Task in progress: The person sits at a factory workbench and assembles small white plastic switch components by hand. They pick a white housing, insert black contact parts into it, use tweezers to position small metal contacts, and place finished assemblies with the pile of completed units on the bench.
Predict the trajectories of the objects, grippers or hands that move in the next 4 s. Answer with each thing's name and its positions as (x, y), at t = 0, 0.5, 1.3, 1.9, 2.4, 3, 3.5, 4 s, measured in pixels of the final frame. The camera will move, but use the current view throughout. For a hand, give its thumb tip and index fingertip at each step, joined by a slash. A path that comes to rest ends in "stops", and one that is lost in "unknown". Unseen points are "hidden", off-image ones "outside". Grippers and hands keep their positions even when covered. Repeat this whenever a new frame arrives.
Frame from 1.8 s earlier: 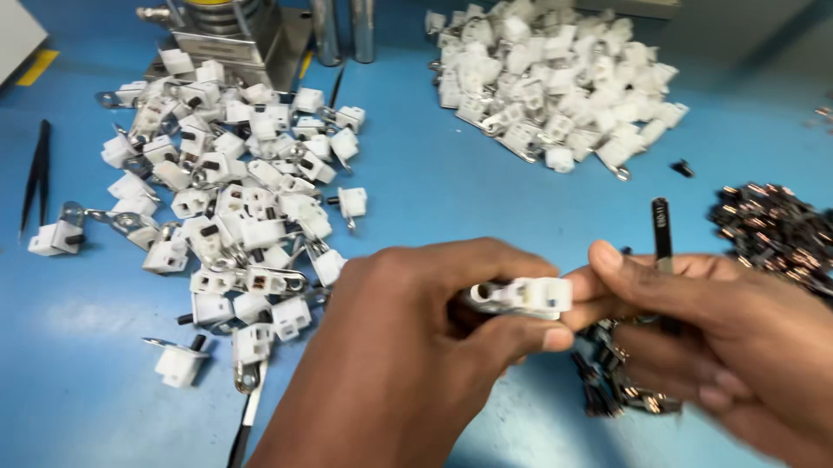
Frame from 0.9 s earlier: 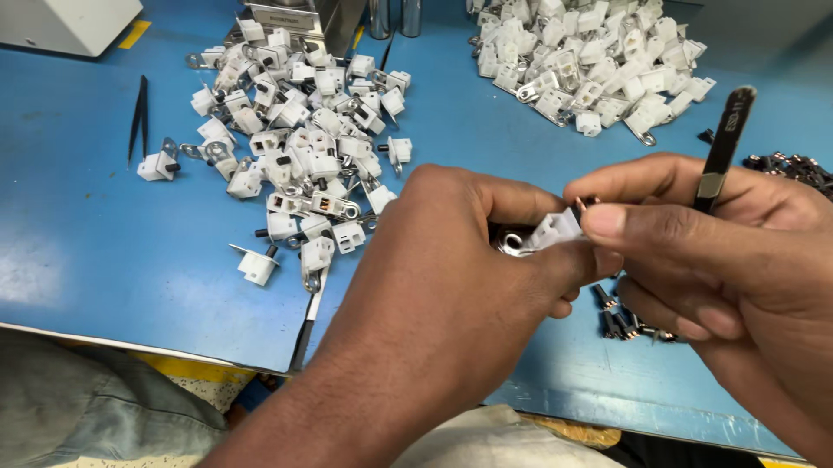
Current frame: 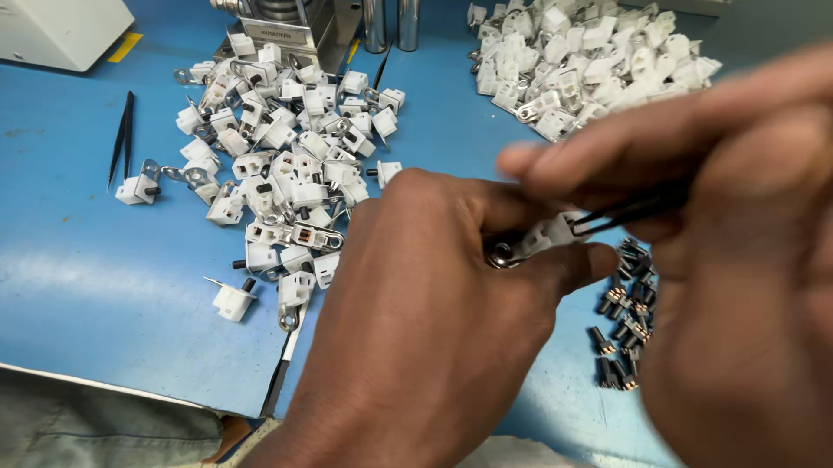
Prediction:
black metal tweezers: (657, 202) (607, 113) (667, 122) (621, 138) (719, 250) (675, 214) outside outside
white switch housing: (547, 237) (513, 182) (552, 199) (366, 206) hidden hidden hidden hidden
white switch housing: hidden hidden hidden (593, 150) (523, 288) (540, 264) (584, 214) (611, 191)
black plunger with copper contact: (574, 224) (537, 168) hidden hidden hidden hidden hidden hidden
black plunger with copper contact: hidden hidden hidden hidden hidden hidden (695, 156) (643, 182)
left hand: (608, 244)/(580, 233) (549, 189)/(539, 186) (601, 223)/(581, 220) (404, 210)/(370, 197) (566, 319)/(543, 296) (586, 306)/(557, 277) (635, 250)/(592, 233) (664, 219)/(622, 198)
right hand: outside/(612, 74) (666, 14)/(597, 42) outside/(589, 61) (595, 165)/(630, 154) (637, 265)/(653, 265) (634, 253)/(639, 245) (734, 171)/(700, 179) (697, 160)/(688, 142)

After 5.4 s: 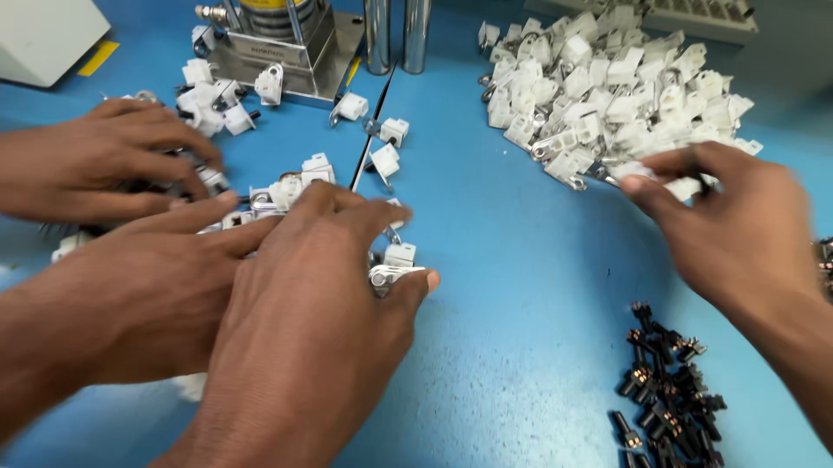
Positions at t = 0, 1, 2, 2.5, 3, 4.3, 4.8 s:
black metal tweezers: (700, 175) outside (762, 343) (812, 358) (687, 446) (732, 303) outside
white switch housing: (630, 172) (583, 355) (586, 396) (609, 420) (579, 373) hidden hidden
white switch housing: hidden hidden hidden hidden hidden (543, 431) (654, 378)
black plunger with copper contact: hidden (673, 282) (609, 321) (651, 419) hidden hidden hidden
left hand: (438, 280)/(411, 230) (629, 420)/(579, 350) (644, 447)/(598, 382) outside/(615, 418) (594, 402)/(576, 363) outside/(566, 458) (715, 457)/(658, 399)
right hand: (616, 211)/(634, 192) (698, 269)/(675, 260) (674, 356)/(663, 345) outside unknown

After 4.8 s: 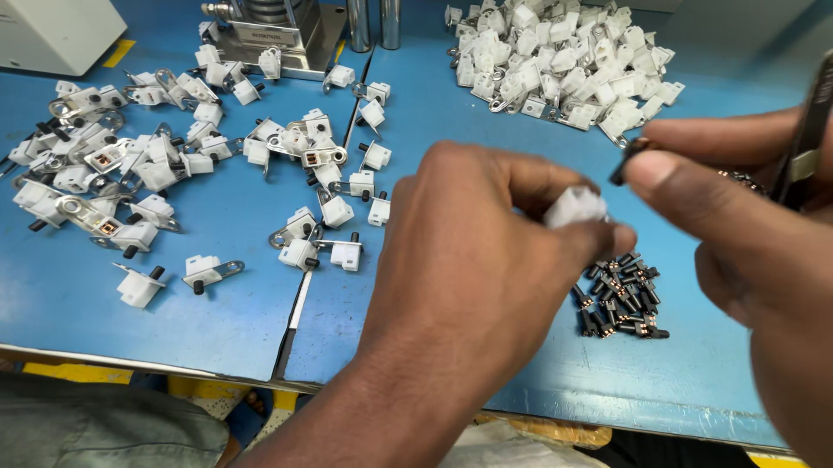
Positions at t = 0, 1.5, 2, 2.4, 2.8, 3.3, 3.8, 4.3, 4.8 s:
black metal tweezers: (804, 149) (579, 90) (623, 106) (687, 215) (658, 199) (724, 189) (767, 169) (649, 239) (644, 214)
white switch housing: (575, 208) (377, 221) hidden hidden hidden hidden hidden hidden hidden
white switch housing: hidden (536, 105) (543, 155) (486, 289) (494, 276) (532, 245) (515, 251) (523, 263) (500, 269)
black plunger with copper contact: hidden hidden hidden hidden (606, 220) (580, 214) (567, 195) (577, 202) (549, 211)
small copper contact: hidden hidden hidden hidden hidden hidden (624, 182) (593, 200) hidden
left hand: (613, 243)/(583, 230) (409, 242)/(370, 223) (547, 176)/(512, 146) (516, 311)/(499, 305) (533, 293)/(524, 261) (568, 194)/(570, 219) (548, 192)/(571, 213) (548, 198)/(576, 220) (525, 210)/(541, 227)
right hand: (659, 180)/(664, 165) (558, 98)/(565, 76) (566, 134)/(565, 144) (612, 251)/(626, 240) (626, 232)/(626, 218) (627, 222)/(627, 214) (649, 197)/(635, 197) (637, 203)/(606, 221) (567, 222)/(572, 224)

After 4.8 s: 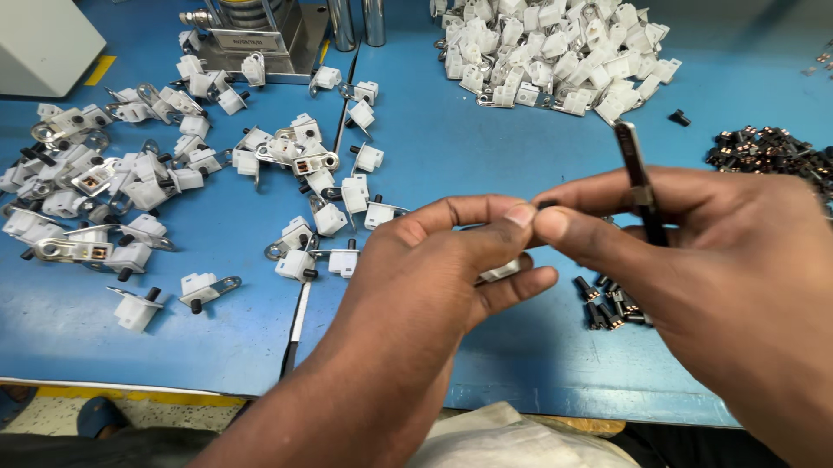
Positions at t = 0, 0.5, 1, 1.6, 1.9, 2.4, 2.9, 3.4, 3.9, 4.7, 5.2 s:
black metal tweezers: (646, 202) (633, 162) (652, 151) (595, 212) (622, 153) (548, 152) (536, 78) (609, 154) (626, 170) (645, 186) (743, 140)
white switch housing: (500, 269) (463, 242) (491, 224) (491, 247) (522, 249) (480, 233) (399, 182) hidden hidden hidden hidden
white switch housing: hidden hidden hidden hidden hidden hidden (507, 104) (523, 253) (555, 283) (528, 274) (527, 181)
black plunger with copper contact: (547, 205) (528, 203) (517, 205) (507, 240) (543, 241) hidden hidden hidden hidden hidden hidden
black plunger with copper contact: hidden hidden hidden hidden hidden hidden hidden hidden hidden (592, 216) (562, 155)
left hand: (521, 207)/(540, 222) (496, 268)/(482, 253) (518, 250)/(512, 221) (525, 281)/(504, 247) (575, 267)/(555, 239) (507, 237)/(492, 225) (418, 189)/(400, 172) (517, 183)/(531, 219) (555, 246)/(564, 270) (578, 295)/(551, 270) (557, 199)/(542, 181)
right hand: (566, 215)/(572, 215) (542, 203)/(550, 208) (553, 205)/(568, 216) (568, 179)/(547, 199) (684, 84)/(660, 76) (582, 94)/(567, 81) (509, 123)/(522, 117) (550, 183)/(551, 150) (631, 190)/(640, 162) (608, 225)/(618, 212) (600, 166)/(604, 158)

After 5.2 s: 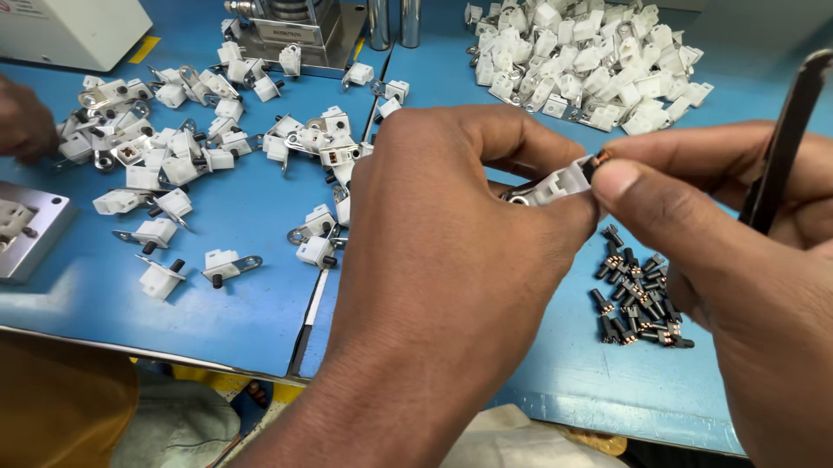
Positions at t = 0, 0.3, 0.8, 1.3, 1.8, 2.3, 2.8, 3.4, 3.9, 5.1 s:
black metal tweezers: (778, 162) (643, 213) (666, 156) (638, 100) (598, 118) (637, 100) (571, 62) (624, 26) (605, 112) (575, 153)
white switch housing: (557, 186) (541, 234) (560, 235) (530, 196) (522, 190) (480, 175) (482, 163) (376, 202) hidden hidden
white switch housing: hidden hidden hidden hidden hidden hidden hidden hidden (559, 117) (466, 199)
black plunger with copper contact: (592, 165) (589, 187) (584, 225) (561, 172) (533, 164) (495, 154) (505, 151) hidden hidden hidden
left hand: (587, 206)/(571, 188) (585, 244)/(566, 222) (581, 266)/(560, 255) (551, 216)/(535, 207) (565, 179)/(562, 182) (532, 188)/(514, 148) (523, 182)/(514, 164) (406, 203)/(379, 191) (493, 152)/(460, 156) (518, 193)/(508, 189)
right hand: (630, 178)/(633, 171) (631, 219)/(619, 212) (756, 82)/(659, 95) (702, 42)/(613, 72) outside/(544, 38) (620, 61)/(590, 14) outside (576, 59)/(567, 55) (571, 151)/(592, 135) (531, 184)/(547, 179)

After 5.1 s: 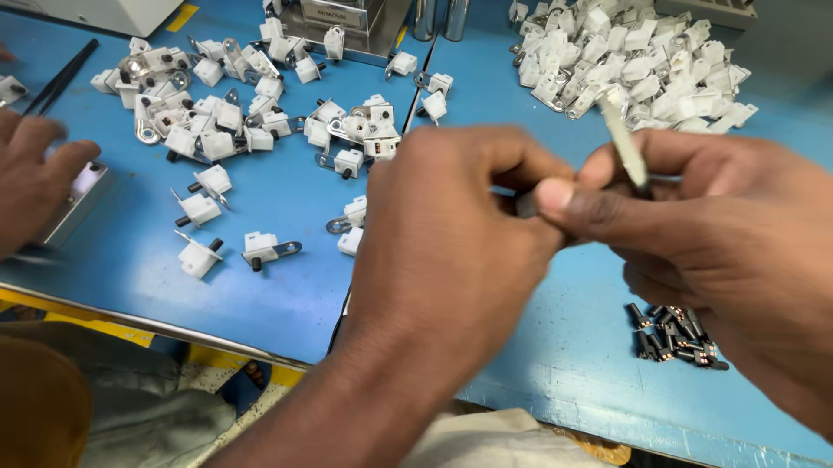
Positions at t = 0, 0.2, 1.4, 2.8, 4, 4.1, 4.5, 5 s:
black metal tweezers: (633, 166) (744, 143) (564, 98) (672, 300) (736, 203) (801, 205) (700, 266) (643, 301)
white switch housing: (526, 204) (575, 221) (416, 167) hidden hidden hidden hidden hidden
white switch housing: hidden hidden (536, 104) (546, 290) (618, 270) (643, 281) (473, 264) hidden
black plunger with copper contact: hidden hidden hidden hidden (632, 269) (656, 276) hidden hidden
left hand: (584, 203)/(569, 198) (623, 250)/(593, 237) (439, 183)/(405, 171) (594, 315)/(564, 305) (645, 297)/(633, 274) (670, 321)/(649, 298) (477, 283)/(465, 260) (598, 137)/(579, 107)
right hand: (585, 194)/(596, 190) (799, 47)/(731, 41) (544, 123)/(566, 101) (639, 332)/(662, 324) outside/(742, 117) outside/(766, 135) (760, 214)/(734, 215) (593, 329)/(600, 307)

